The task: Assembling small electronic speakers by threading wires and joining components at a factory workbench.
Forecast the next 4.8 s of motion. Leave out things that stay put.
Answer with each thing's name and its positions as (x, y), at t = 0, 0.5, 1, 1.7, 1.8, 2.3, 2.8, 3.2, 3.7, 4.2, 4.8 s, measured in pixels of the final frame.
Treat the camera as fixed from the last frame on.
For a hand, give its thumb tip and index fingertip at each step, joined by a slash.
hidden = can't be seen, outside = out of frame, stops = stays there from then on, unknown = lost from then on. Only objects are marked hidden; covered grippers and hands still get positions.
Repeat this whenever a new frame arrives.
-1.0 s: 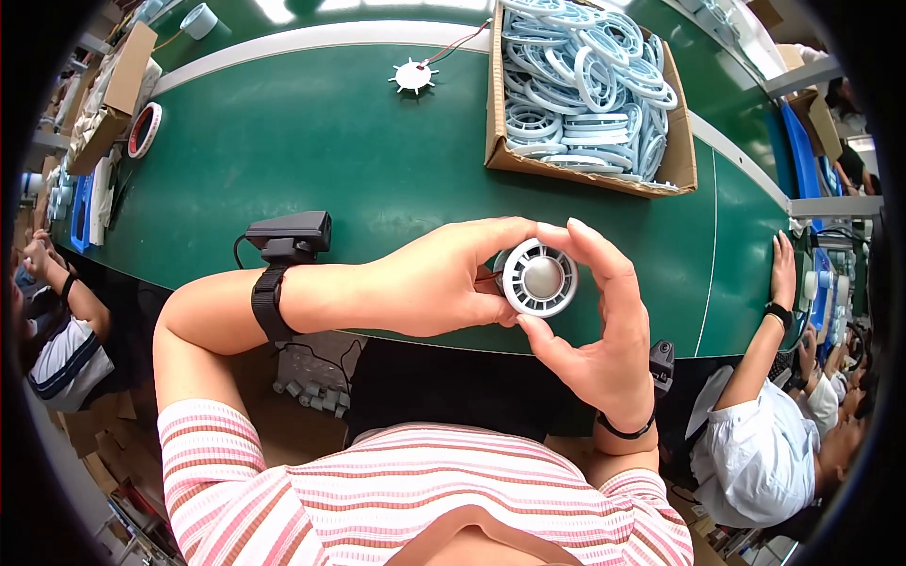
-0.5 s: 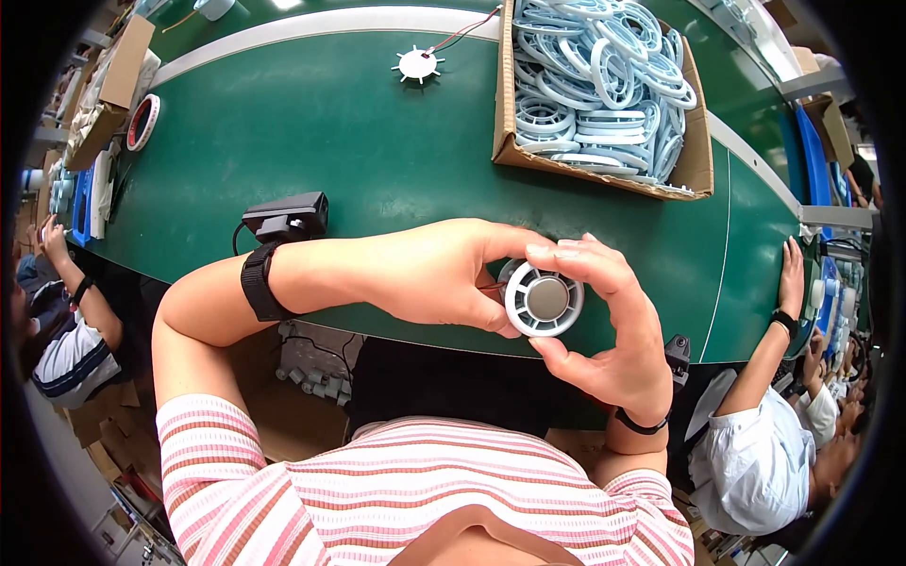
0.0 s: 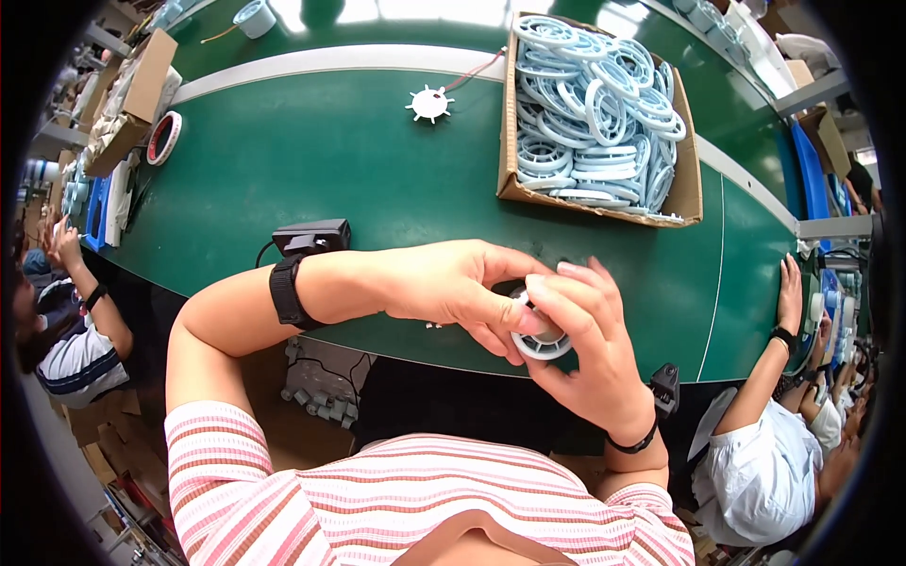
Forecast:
assembled light-blue speaker with ring cover: (542, 325) (755, 270) (769, 303) hidden hidden hidden hidden hidden hidden hidden hidden
light-blue cylindrical housing with orange wire: (253, 18) (253, 18) (296, 1) (542, 303) (542, 303) (539, 316) (546, 340) (546, 340) (546, 340) (540, 318) (544, 317)
metal disc component with white spokes and red-black wires: (429, 103) (429, 103) (429, 103) (429, 103) (429, 103) (432, 93) (593, 305) (584, 315) (582, 324) (553, 318) (550, 317)
left hand: (544, 321)/(557, 297) (514, 178)/(501, 166) (318, 2)/outside (520, 348)/(562, 260) (518, 330)/(553, 258) (455, 73)/(446, 53) (545, 264)/(557, 261) (546, 293)/(547, 283) (534, 306)/(536, 294) (501, 306)/(498, 302) (510, 312)/(504, 305)
right hand: (536, 346)/(533, 293) (744, 273)/(770, 246) (634, 304)/(658, 273) (520, 355)/(602, 288) (517, 364)/(589, 291) (507, 330)/(507, 299) (584, 344)/(619, 300) (581, 346)/(612, 324) (560, 360)/(590, 321) (548, 347)/(557, 318) (554, 348)/(553, 325)

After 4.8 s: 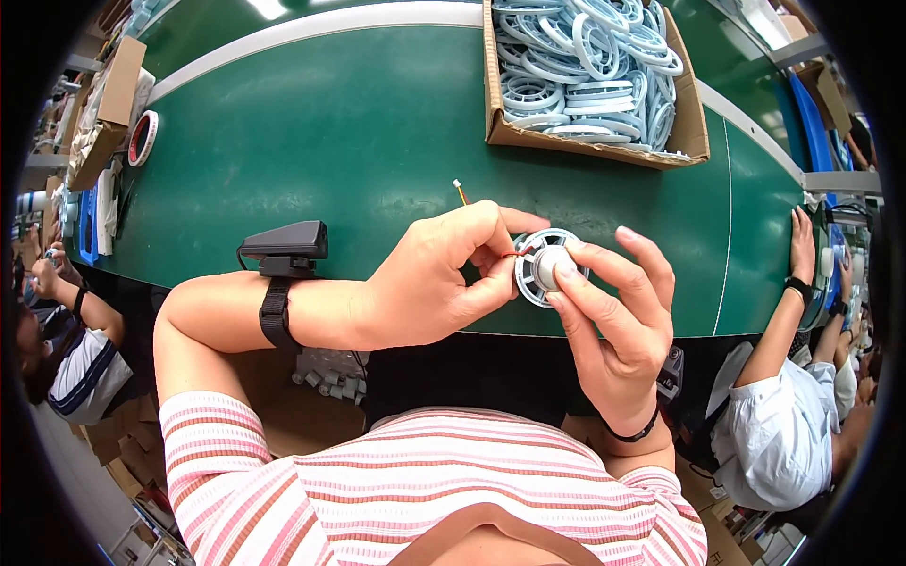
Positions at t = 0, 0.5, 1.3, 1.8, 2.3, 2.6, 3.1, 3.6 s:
light-blue cylindrical housing with orange wire: (548, 267) (550, 265) (530, 271) (526, 262) (512, 254) (527, 265) stops
metal disc component with white spokes and red-black wires: (555, 267) (553, 265) (533, 268) (530, 261) (515, 253) (530, 264) (540, 272) (539, 267)
light-blue slotted ring cover: hidden hidden hidden (654, 60) (599, 240) (614, 253) (539, 271) (535, 266)
left hand: (510, 265)/(503, 258) (458, 211)/(439, 187) (524, 314)/(572, 221) (520, 307)/(570, 225) (503, 297)/(536, 211) (512, 303)/(547, 222) (519, 304)/(553, 229) (526, 280)/(545, 231)
right hand: (561, 302)/(558, 276) (539, 301)/(612, 214) (612, 281)/(626, 210) (621, 70)/(642, 63) (589, 282)/(613, 243) (590, 293)/(615, 228) (526, 308)/(544, 233) (522, 306)/(553, 225)

